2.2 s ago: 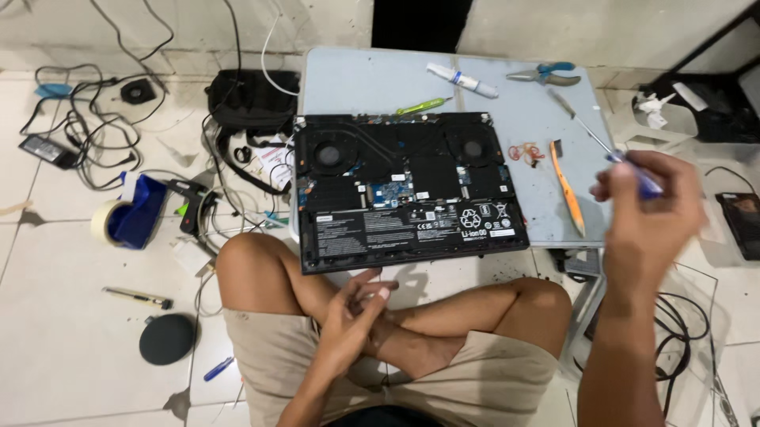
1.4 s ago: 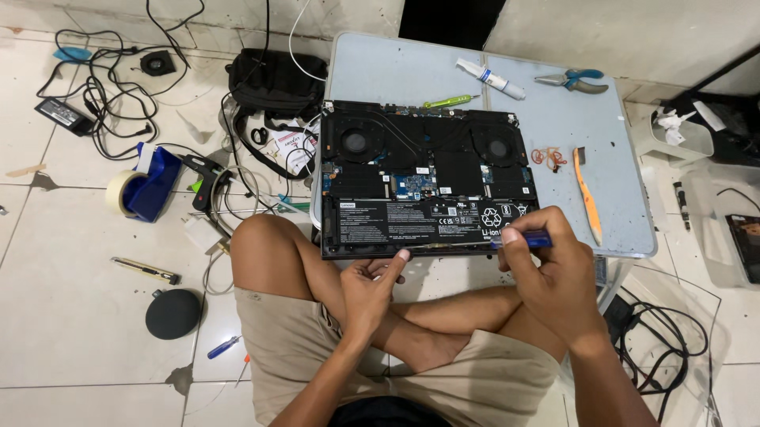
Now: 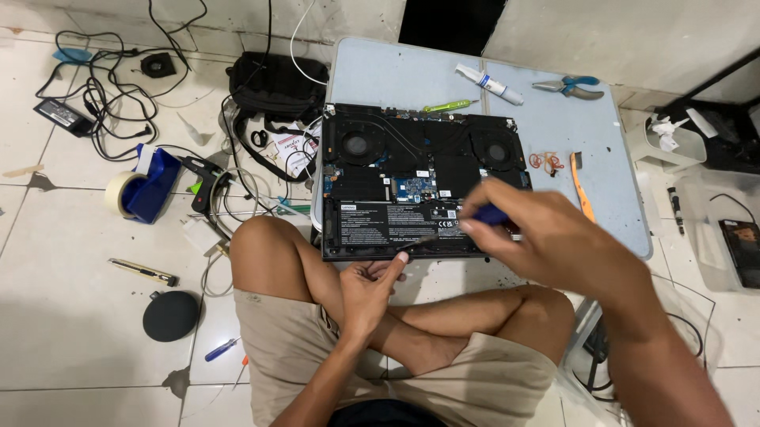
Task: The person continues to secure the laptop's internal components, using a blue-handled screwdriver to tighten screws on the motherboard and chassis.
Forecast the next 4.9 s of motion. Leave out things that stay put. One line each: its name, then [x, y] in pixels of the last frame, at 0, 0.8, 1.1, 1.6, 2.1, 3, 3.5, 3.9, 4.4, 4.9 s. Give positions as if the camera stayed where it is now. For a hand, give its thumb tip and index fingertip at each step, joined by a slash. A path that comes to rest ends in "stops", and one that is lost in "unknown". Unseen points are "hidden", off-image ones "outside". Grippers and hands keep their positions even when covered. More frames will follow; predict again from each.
blue-handled long screwdriver: [454, 229] [451, 199] [512, 193] [563, 188] [556, 191] stops
red precision screwdriver: hidden hidden hidden hidden [547, 197] [439, 240] [428, 243] [424, 242] [392, 236] hidden
right hand: [468, 240]/[469, 234] [448, 215]/[447, 213] [643, 178]/[628, 170] [555, 218]/[557, 213] [553, 218]/[552, 222] [439, 247]/[434, 250] [423, 251]/[426, 254] [419, 248]/[424, 253] [397, 234]/[397, 240] [436, 200]/[415, 226]

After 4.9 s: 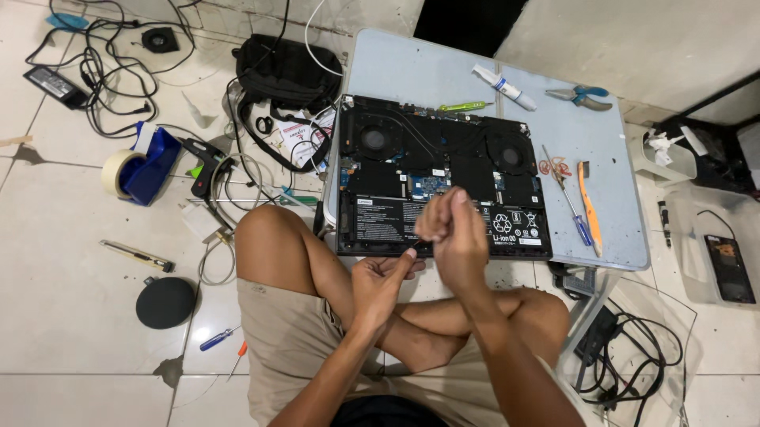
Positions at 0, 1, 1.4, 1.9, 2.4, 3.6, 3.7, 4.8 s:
left hand: [417, 258]/[419, 263] [413, 259]/[414, 263] [410, 259]/[411, 263] [420, 255]/[421, 261] [417, 265]/[416, 280] [421, 260]/[423, 266] [421, 261]/[424, 266] [418, 281]/[415, 274]
right hand: [463, 201]/[441, 225] [456, 210]/[428, 236] [460, 205]/[439, 234] [446, 198]/[428, 222] [444, 244]/[433, 220] [423, 240]/[411, 209] [430, 234]/[412, 207] [431, 244]/[427, 222]

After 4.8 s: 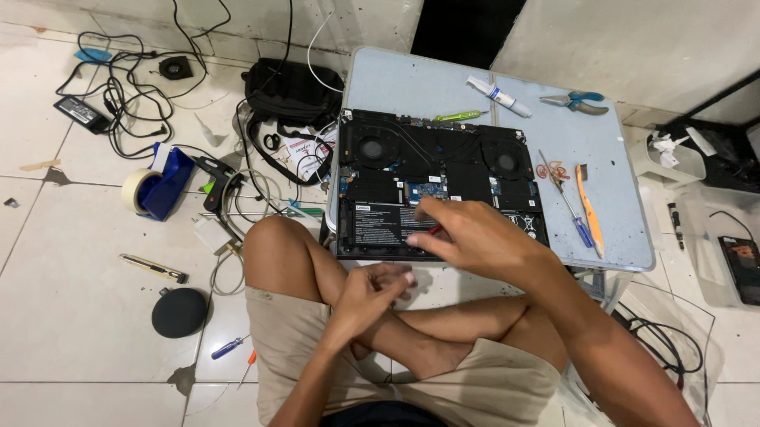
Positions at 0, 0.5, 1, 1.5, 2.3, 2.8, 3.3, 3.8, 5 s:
red precision screwdriver: [432, 231] [437, 235] [446, 232] [456, 214] [465, 97] [445, 79] [539, 169] [582, 253] [581, 259]
left hand: [414, 283]/[412, 278] [402, 268]/[398, 255] [412, 258]/[413, 251] [439, 234]/[440, 234] [432, 221]/[431, 208] [416, 214]/[415, 203] [457, 263]/[450, 254] [512, 289]/[510, 278] [392, 253]/[379, 228]
right hand: [422, 245]/[418, 225] [437, 242]/[430, 231] [450, 235]/[442, 226] [474, 241]/[460, 218] [456, 118]/[465, 121] [436, 91]/[446, 95] [555, 184]/[540, 188] [585, 263]/[579, 262] [565, 267]/[556, 257]

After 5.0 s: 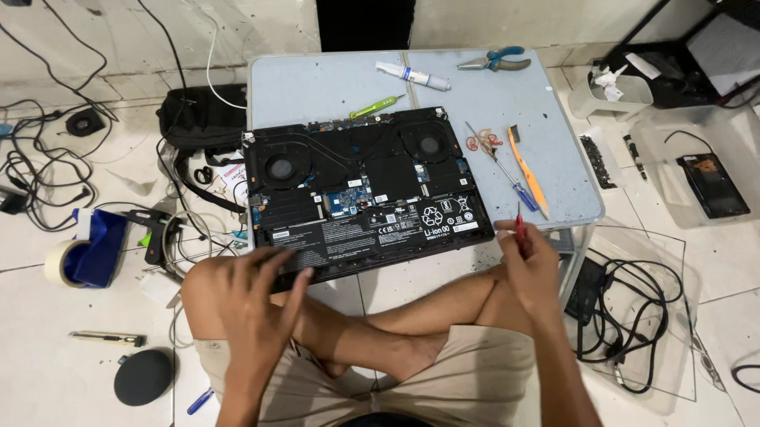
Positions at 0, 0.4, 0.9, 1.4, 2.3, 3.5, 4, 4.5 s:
red precision screwdriver: [520, 230] [498, 238] [503, 228] [506, 233] [500, 247] [492, 236] [497, 204] [514, 188]
left hand: [312, 279]/[291, 257] [299, 279]/[257, 262] [296, 278]/[260, 262] [313, 281]/[297, 237] [325, 290]/[292, 232] [328, 293]/[294, 231] [364, 275]/[346, 220] [393, 251]/[378, 204]
right hand: [507, 242]/[497, 233] [491, 250]/[488, 233] [493, 241]/[486, 231] [488, 232]/[488, 218] [487, 251]/[487, 235] [477, 249]/[480, 240] [511, 219]/[496, 209] [515, 192]/[517, 190]

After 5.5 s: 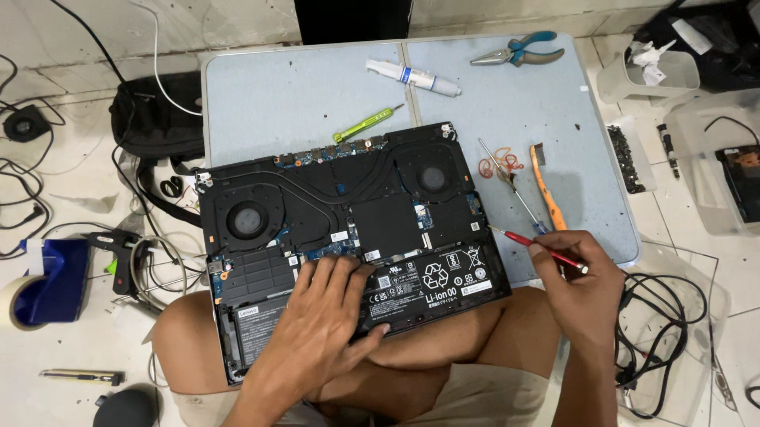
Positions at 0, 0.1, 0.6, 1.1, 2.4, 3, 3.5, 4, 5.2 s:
red precision screwdriver: [537, 247] [537, 247] [534, 252] [540, 256] [533, 268] [533, 278] [488, 266] [466, 258] [429, 251]
left hand: [389, 331]/[370, 275] [389, 332]/[369, 275] [391, 332]/[367, 276] [391, 335]/[365, 276] [389, 334]/[369, 279] [362, 350]/[353, 311] [391, 363]/[394, 317] [387, 342]/[402, 307] [396, 338]/[413, 307]
right hand: [539, 255]/[543, 252] [541, 254]/[545, 251] [543, 261]/[543, 252] [548, 268]/[552, 254] [540, 281]/[539, 272] [538, 293]/[541, 280] [488, 276]/[486, 274] [471, 271]/[464, 265] [435, 256]/[451, 258]

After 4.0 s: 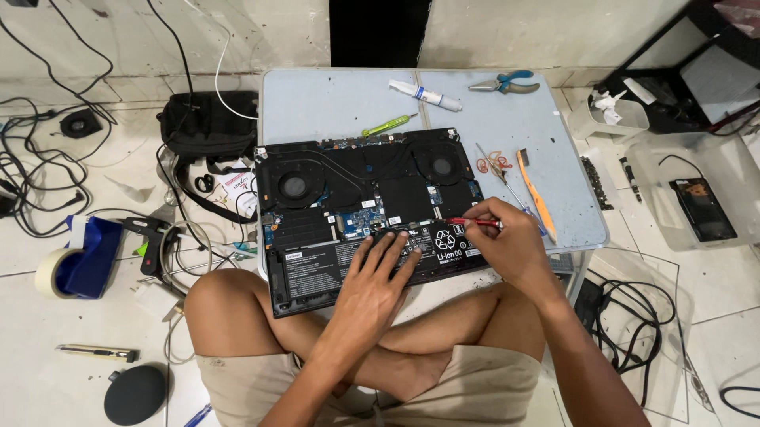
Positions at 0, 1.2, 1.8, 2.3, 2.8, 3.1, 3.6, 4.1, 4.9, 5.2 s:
red precision screwdriver: [470, 222] [442, 213] [438, 214] [438, 213] [444, 206] [441, 208] [436, 206] [449, 203] stops
left hand: [407, 286]/[420, 256] [412, 291]/[428, 261] [420, 287]/[436, 245] [423, 281]/[437, 239] [421, 283]/[436, 241] [421, 287]/[438, 246] [420, 244]/[421, 226] [421, 226]/[431, 225] [432, 227]/[432, 220] [431, 228]/[431, 220]
right hand: [474, 232]/[468, 228] [447, 215]/[459, 220] [446, 217]/[465, 218] [447, 215]/[462, 219] [446, 222]/[450, 214] [445, 217]/[432, 197] [442, 207]/[435, 193] [451, 219]/[441, 197] [448, 208]/[444, 201] [448, 208]/[446, 202]

